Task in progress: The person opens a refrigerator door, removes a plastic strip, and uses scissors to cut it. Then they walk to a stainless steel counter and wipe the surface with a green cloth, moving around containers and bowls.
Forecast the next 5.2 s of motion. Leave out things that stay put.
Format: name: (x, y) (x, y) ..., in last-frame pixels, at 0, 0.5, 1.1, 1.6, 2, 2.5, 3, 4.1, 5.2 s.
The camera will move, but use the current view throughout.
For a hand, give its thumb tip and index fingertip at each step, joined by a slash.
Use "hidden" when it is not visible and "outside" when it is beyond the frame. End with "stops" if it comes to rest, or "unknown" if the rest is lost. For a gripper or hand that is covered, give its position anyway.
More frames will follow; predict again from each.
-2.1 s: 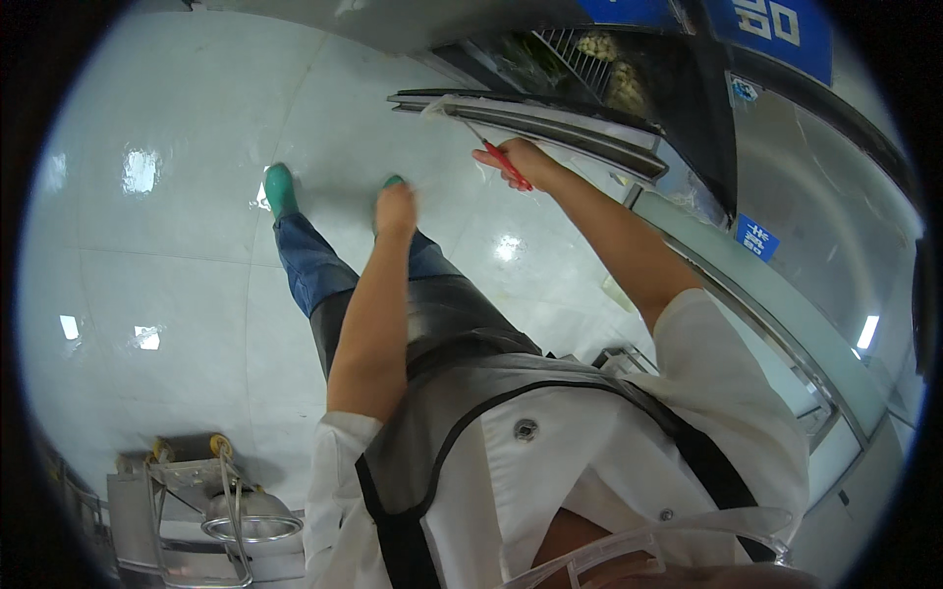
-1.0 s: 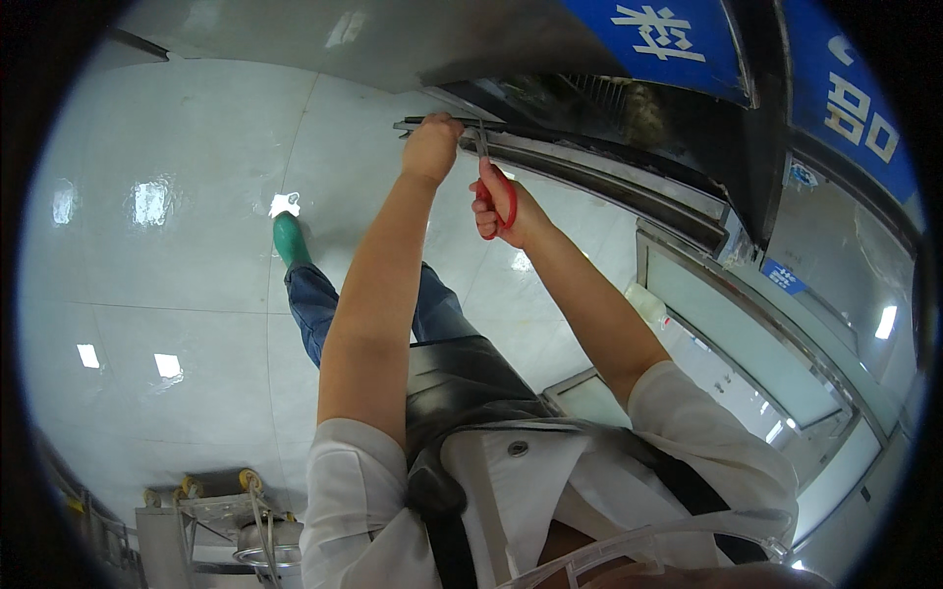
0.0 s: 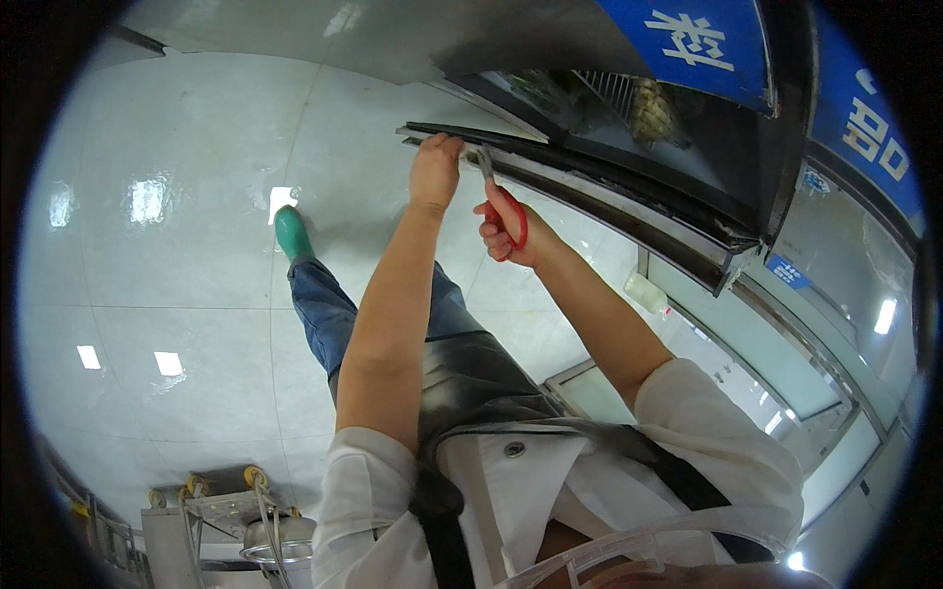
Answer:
red-handled scissors: (498, 202) (473, 176) (486, 201) (490, 222) (505, 225) (505, 194) (489, 185) (487, 194) (444, 181)
translucent plastic strip: (469, 152) (455, 168) (458, 179) (449, 189) (470, 180) (481, 178) (478, 181) (482, 181) (491, 185)
stainless steel refrigerator door: (582, 183) (578, 195) (580, 204) (578, 209) (585, 198) (575, 171) (557, 180) (580, 171) (552, 172)
left hand: (454, 151)/(460, 146) (447, 169)/(452, 164) (447, 181)/(450, 178) (437, 191)/(444, 187) (462, 180)/(466, 181) (474, 176)/(479, 172) (474, 180)/(479, 177) (477, 183)/(479, 179) (489, 193)/(492, 184)
right hand: (492, 178)/(479, 215) (463, 161)/(460, 196) (475, 183)/(464, 222) (466, 220)/(483, 242) (484, 230)/(505, 246) (470, 190)/(503, 215) (455, 187)/(503, 202) (478, 215)/(511, 210) (434, 186)/(450, 186)

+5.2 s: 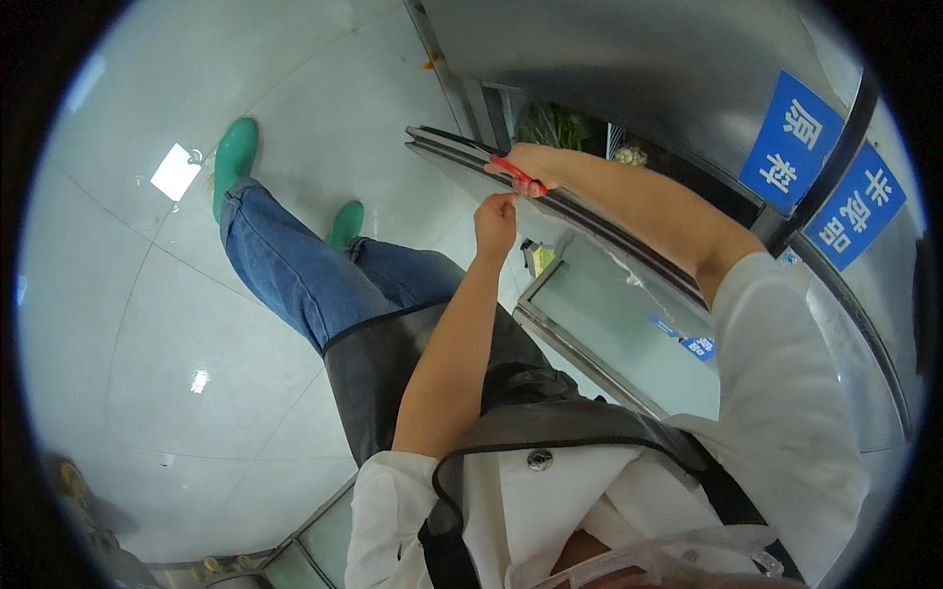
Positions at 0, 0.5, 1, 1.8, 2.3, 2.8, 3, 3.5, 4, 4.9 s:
red-handled scissors: (505, 168) (576, 206) (546, 194) (526, 256) (548, 232) (535, 224) (528, 220) (590, 269) (609, 255) (586, 248)
stainless steel refrigerator door: (567, 212) (589, 221) (588, 222) (590, 223) (595, 227) (596, 227) (600, 226) (608, 226) stops
left hand: (509, 206)/(515, 199) (520, 187)/(515, 185) (509, 190)/(507, 189) (507, 199)/(511, 204) (506, 194)/(508, 196) (498, 199)/(501, 203) (504, 200)/(505, 201) (526, 188)/(517, 197) (537, 198)/(529, 199) (536, 202)/(519, 195)
right hand: (486, 168)/(512, 176) (552, 207)/(584, 224) (513, 190)/(546, 203) (521, 259)/(512, 269) (548, 231)/(550, 250) (519, 219)/(530, 239) (512, 218)/(524, 230) (583, 277)/(580, 274) (602, 254)/(604, 278) (576, 243)/(582, 263)

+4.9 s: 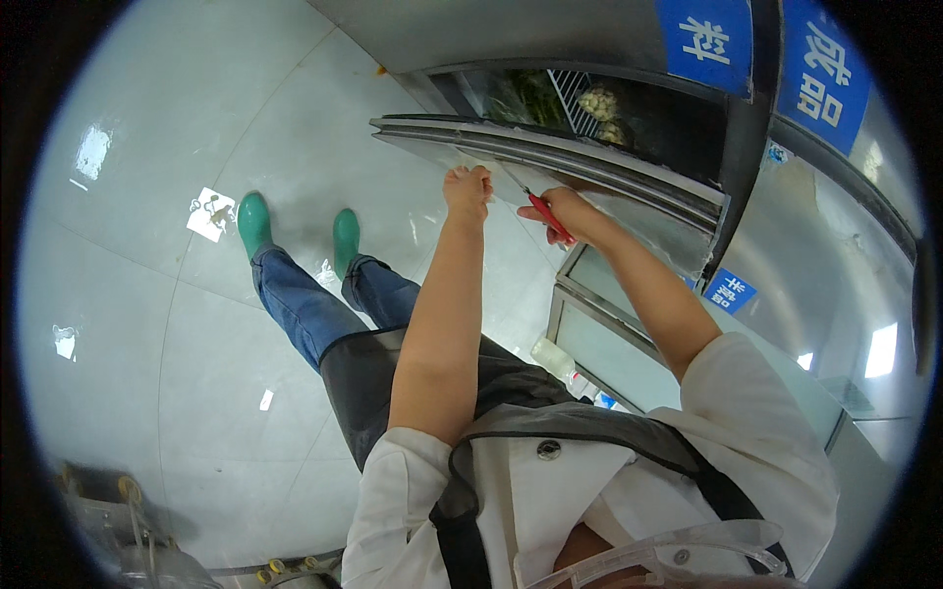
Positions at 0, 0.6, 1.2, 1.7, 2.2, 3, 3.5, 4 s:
red-handled scissors: (536, 203) (499, 192) (527, 209) (496, 190) (503, 205) (488, 224) (483, 217) (466, 219)
translucent plastic strip: (471, 161) (458, 161) (458, 166) (453, 169) (451, 183) (427, 193) (431, 201) (399, 226)
stainless steel refrigerator door: (567, 172) (569, 180) (566, 181) (569, 174) (563, 181) (553, 206) (554, 208) (565, 181)
left hand: (488, 171)/(470, 170) (478, 171)/(461, 167) (476, 176)/(480, 180) (460, 181)/(458, 186) (458, 196)/(456, 199) (408, 198)/(411, 203) (422, 215)/(430, 222) (394, 229)/(397, 216)
right hand: (521, 201)/(539, 221) (476, 203)/(508, 209) (505, 217)/(533, 228) (475, 190)/(500, 207) (481, 208)/(520, 225) (472, 234)/(491, 221) (472, 211)/(482, 234) (453, 233)/(476, 227)

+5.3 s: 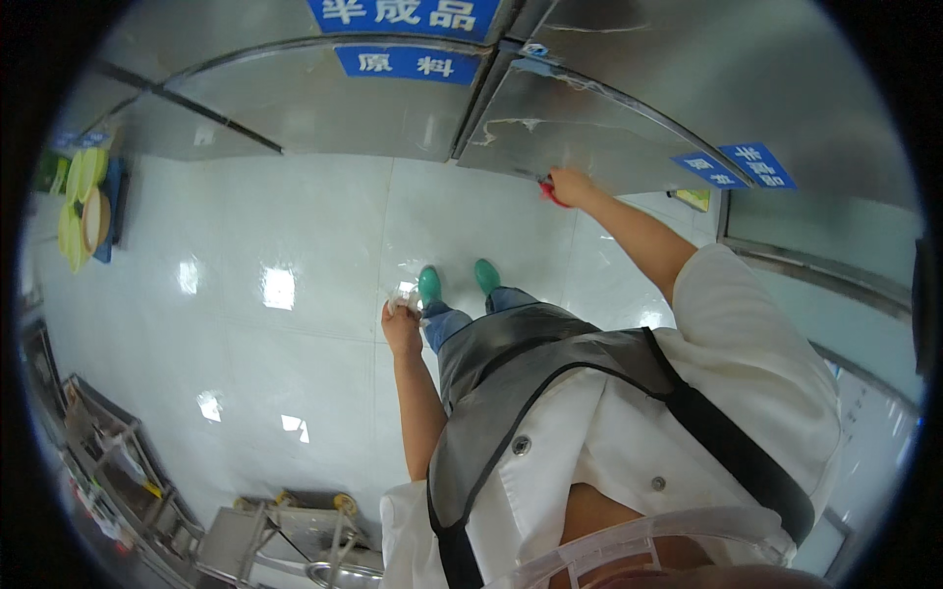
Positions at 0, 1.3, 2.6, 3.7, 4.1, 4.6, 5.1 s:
red-handled scissors: (545, 186) (652, 381) (559, 545) (365, 567) (302, 547) (240, 544) (179, 523)
translucent plastic strip: (402, 302) (650, 364) (567, 530) (380, 569) (318, 559) (249, 552) (187, 531)
stainless steel refrigerator door: (582, 140) (326, 84) (326, 84) (326, 84) (326, 84) hidden hidden
left hand: (402, 301)/(403, 299) (663, 341)/(656, 362) (565, 531)/(563, 529) (384, 571)/(377, 569) (318, 557)/(312, 558) (249, 555)/(248, 554) (187, 536)/(187, 534)
right hand: (539, 191)/(554, 181) (641, 382)/(658, 379) (562, 542)/(558, 547) (379, 568)/(365, 564) (313, 552)/(302, 543) (247, 551)/(242, 543) (185, 530)/(184, 523)

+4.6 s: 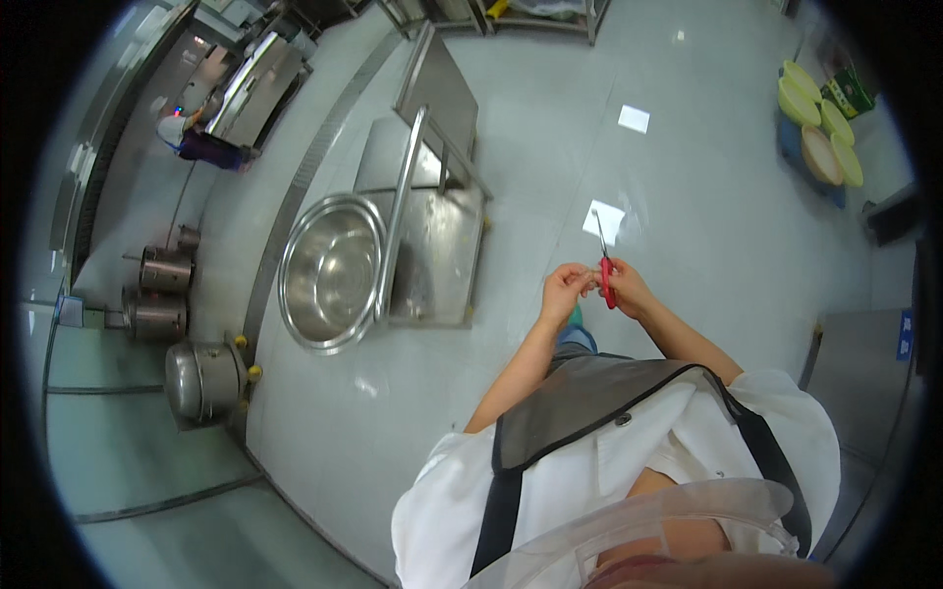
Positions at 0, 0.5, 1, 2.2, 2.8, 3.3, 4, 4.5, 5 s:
red-handled scissors: (606, 267) (620, 123) (532, 46) (407, 10) outside outside outside (335, 1) (367, 6)
translucent plastic strip: (589, 277) (604, 127) (524, 49) (408, 18) (340, 29) (321, 35) (303, 42) (301, 65) (286, 45)
left hand: (588, 274)/(590, 274) (602, 122)/(600, 120) (527, 48)/(524, 47) (408, 16)/(408, 17) (340, 28)/(339, 29) (351, 85)/(350, 90) (302, 42)/(303, 43) (304, 64)/(303, 64) (288, 43)/(287, 44)
right hand: (594, 276)/(597, 263) (608, 125)/(608, 125) (527, 47)/(527, 49) (412, 9)/(408, 9) outside outside outside (333, 1)/(336, 3) (366, 6)/(368, 6)

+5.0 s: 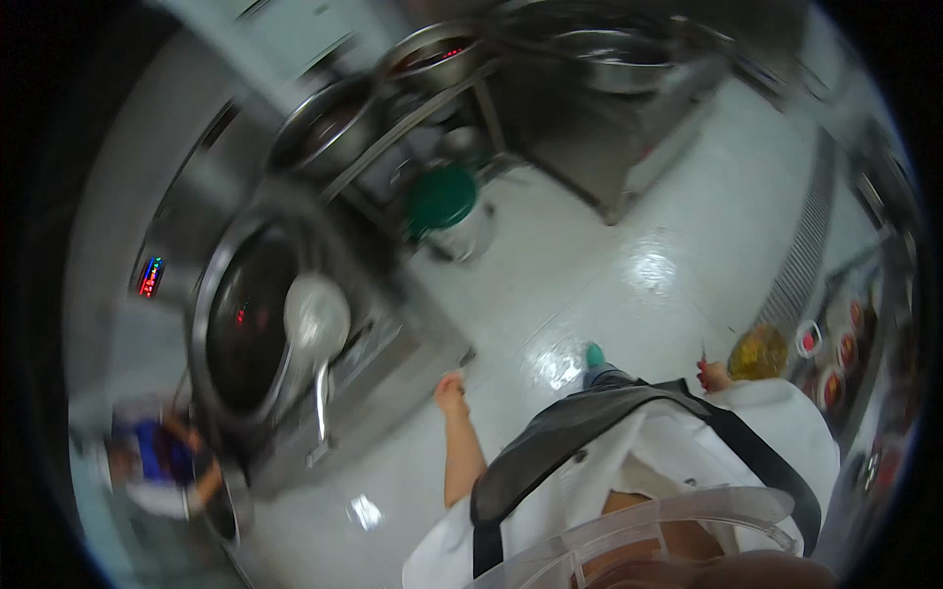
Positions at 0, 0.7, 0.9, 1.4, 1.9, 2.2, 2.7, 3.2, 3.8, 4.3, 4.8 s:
red-handled scissors: (704, 365) (622, 204) (634, 211) (614, 190) (580, 167) (579, 162) (598, 163) (553, 159) (498, 273) (634, 410) (710, 459)
translucent plastic strip: (455, 375) (434, 320) (429, 290) (428, 236) (447, 211) (451, 183) hidden hidden hidden hidden hidden
left hand: (465, 372)/(461, 371) (434, 313)/(434, 313) (426, 291)/(425, 291) (423, 236)/(421, 238) (446, 211)/(444, 213) (446, 181)/(452, 184) (461, 173)/(468, 177) (470, 291)/(485, 294) (527, 290)/(528, 296) (639, 391)/(636, 393) (709, 445)/(707, 448)
right hand: (704, 365)/(707, 370) (618, 205)/(627, 215) (622, 214)/(632, 222) (606, 195)/(612, 199) (573, 171)/(581, 172) (571, 165)/(577, 165) (592, 164)/(597, 168) (554, 162)/(558, 160) (509, 260)/(491, 275) (631, 390)/(621, 419) (699, 447)/(707, 470)

